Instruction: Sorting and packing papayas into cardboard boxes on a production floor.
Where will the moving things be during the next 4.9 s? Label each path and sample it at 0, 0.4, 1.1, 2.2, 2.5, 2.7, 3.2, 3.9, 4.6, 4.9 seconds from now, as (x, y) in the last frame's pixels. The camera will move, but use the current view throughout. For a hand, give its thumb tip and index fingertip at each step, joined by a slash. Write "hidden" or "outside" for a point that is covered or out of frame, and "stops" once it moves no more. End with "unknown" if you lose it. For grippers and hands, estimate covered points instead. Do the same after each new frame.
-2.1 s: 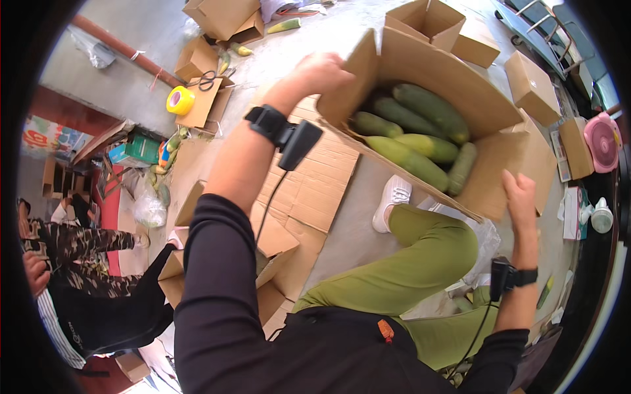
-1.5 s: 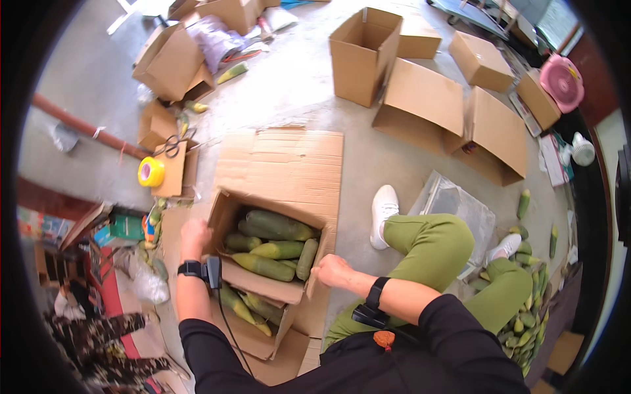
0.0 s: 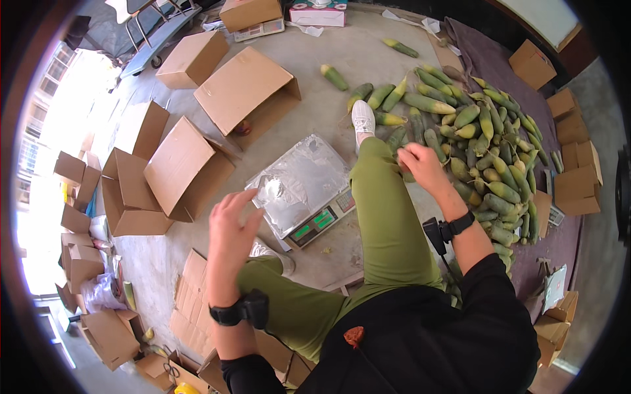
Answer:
open cardboard box: (187, 167) (187, 167) (187, 167) (187, 167) (187, 167) (179, 167) (187, 192) (200, 185) (281, 183) (298, 175)
left hand: (257, 210)/(253, 192) (283, 229)/(277, 214) (284, 218)/(279, 201) (166, 207)/(154, 202) (187, 209)/(170, 194) (176, 209)/(165, 192) (146, 212)/(146, 206) (140, 203)/(138, 199) (226, 171)/(223, 162) (257, 193)/(251, 164)
right hand: (401, 152)/(404, 164) (421, 187)/(423, 196) (296, 188)/(304, 190) (307, 203)/(299, 193) (304, 206)/(296, 196) (304, 209)/(298, 197) (308, 210)/(301, 199) (312, 212)/(307, 201) (381, 220)/(373, 209) (442, 177)/(440, 173)

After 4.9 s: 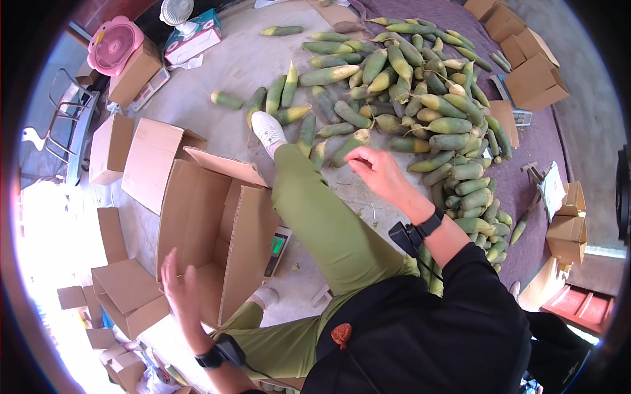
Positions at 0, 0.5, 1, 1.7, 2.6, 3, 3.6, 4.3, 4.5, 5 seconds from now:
open cardboard box: (215, 236) (214, 236) (212, 228) (209, 233) (211, 227) (210, 230) (206, 235) (210, 222) (211, 232) (211, 232)
dark green papaya with yellow tip: hidden hidden hidden hidden (460, 101) (377, 93) (195, 237) hidden hidden hidden
left hand: (190, 271)/(173, 251) (233, 284)/(225, 281) (231, 280)/(225, 275) (232, 287)/(227, 284) (234, 281)/(231, 277) (235, 278)/(230, 274) (235, 279)/(231, 276) (231, 280)/(225, 276) (231, 282)/(227, 276) (232, 287)/(228, 283)
right hand: (352, 165)/(349, 161) (403, 214)/(402, 217) (404, 170)/(403, 170) (416, 110)/(414, 106) (454, 99)/(452, 109) (411, 36)/(424, 65) (166, 216)/(187, 226) (202, 274)/(203, 274) (219, 200)/(218, 199) (397, 134)/(398, 133)

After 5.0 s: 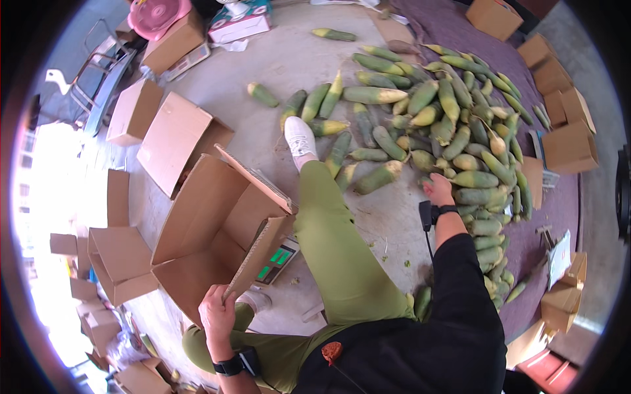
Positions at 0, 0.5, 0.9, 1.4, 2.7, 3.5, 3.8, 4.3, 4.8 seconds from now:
plump yellow-green papaya: (475, 179) (475, 179) (459, 163) (204, 233) hidden (267, 227) stops
green papaya with pale rough tip: (378, 177) (378, 177) (378, 177) (378, 177) (378, 177) (378, 177) (382, 175) (391, 163) (200, 230)
left hand: (232, 296)/(229, 290) (232, 295)/(231, 290) (237, 289)/(233, 286) (243, 287)/(238, 279) (237, 288)/(231, 280) (234, 293)/(231, 289) (238, 291)/(235, 288) (244, 290)/(235, 281) (157, 256)/(165, 238)
right hand: (431, 173)/(432, 171) (454, 174)/(450, 179) (499, 141)/(495, 154) (277, 51)/(318, 100) (363, 175)/(362, 173) (368, 181)/(375, 186) (371, 179)/(377, 182) (401, 178)/(396, 172) (262, 255)/(241, 209)

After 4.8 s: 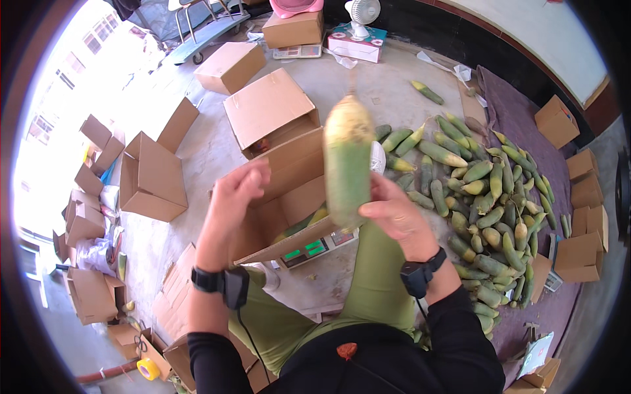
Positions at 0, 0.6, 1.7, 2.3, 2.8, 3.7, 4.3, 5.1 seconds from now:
green papaya with pale rough tip: (349, 161) (267, 177) (285, 204) (311, 194) stops
small green papaya: (396, 205) (396, 205) (396, 205) (396, 205) (396, 203) (444, 175) (297, 207) hidden
left hand: (257, 171)/(265, 165) (225, 115)/(236, 131) (273, 179)/(277, 179) (275, 214)/(278, 203) (275, 227)/(282, 214) (278, 210)/(284, 200) (247, 178)/(262, 177) (252, 204)/(255, 193)
right hand: (362, 208)/(350, 174) (299, 206)/(298, 165) (410, 287)/(409, 284) (391, 236)/(392, 237) (381, 214)/(395, 219) (434, 187)/(448, 178) (281, 220)/(282, 188) (420, 253)/(422, 249)

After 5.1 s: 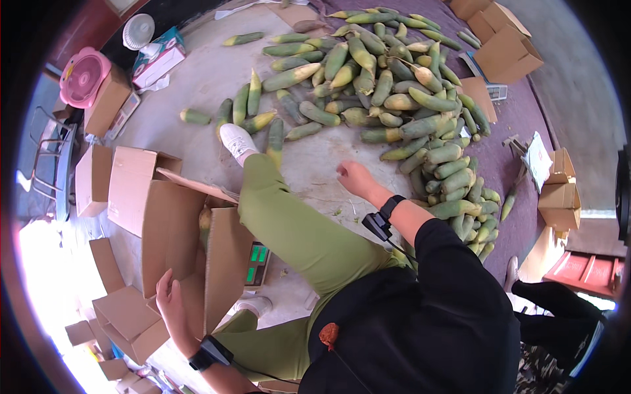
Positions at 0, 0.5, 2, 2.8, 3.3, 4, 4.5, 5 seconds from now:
tapered green and yellow papaya: (453, 209) (453, 209) (390, 126) (176, 249) (170, 280) (196, 248) stops
left hand: (175, 283)/(171, 272) (186, 306)/(181, 296) (191, 307)/(185, 297) (145, 322)/(150, 305) (140, 292)/(149, 288) (178, 288)/(172, 275) (180, 300)/(174, 290) (186, 303)/(181, 293)
right hand: (341, 178)/(340, 173) (406, 211)/(404, 209) (383, 141)/(394, 112) (173, 218)/(173, 204) (228, 199)/(225, 192) (374, 190)/(374, 189) (440, 179)/(458, 188) (440, 181)/(446, 187)

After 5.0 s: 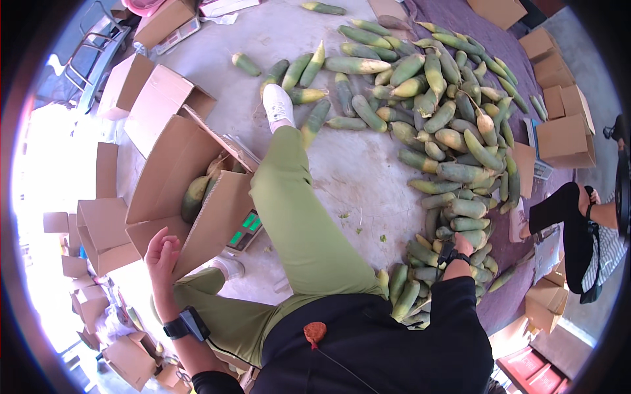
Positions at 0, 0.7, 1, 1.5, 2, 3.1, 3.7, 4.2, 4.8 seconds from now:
pale green papaya: (471, 239) (427, 196) (280, 145) (155, 210) (182, 203) (209, 193) stops
long green papaya: (463, 173) (463, 173) (463, 173) (463, 173) (463, 173) (463, 173) (469, 173) (458, 179) (342, 139)
left hand: (168, 240)/(167, 228) (168, 226)/(167, 212) (157, 229)/(158, 215) (169, 231)/(154, 197) (175, 208)/(183, 185) (176, 234)/(172, 217) (175, 235)/(169, 221) (177, 231)/(171, 217) (163, 223)/(161, 206)
right hand: (458, 231)/(460, 239) (433, 203)/(425, 201) (314, 186)/(314, 153) (186, 257)/(186, 216) (280, 181)/(280, 168) (445, 176)/(443, 182) (456, 169)/(452, 174) (450, 191)/(442, 193) (390, 184)/(383, 162)

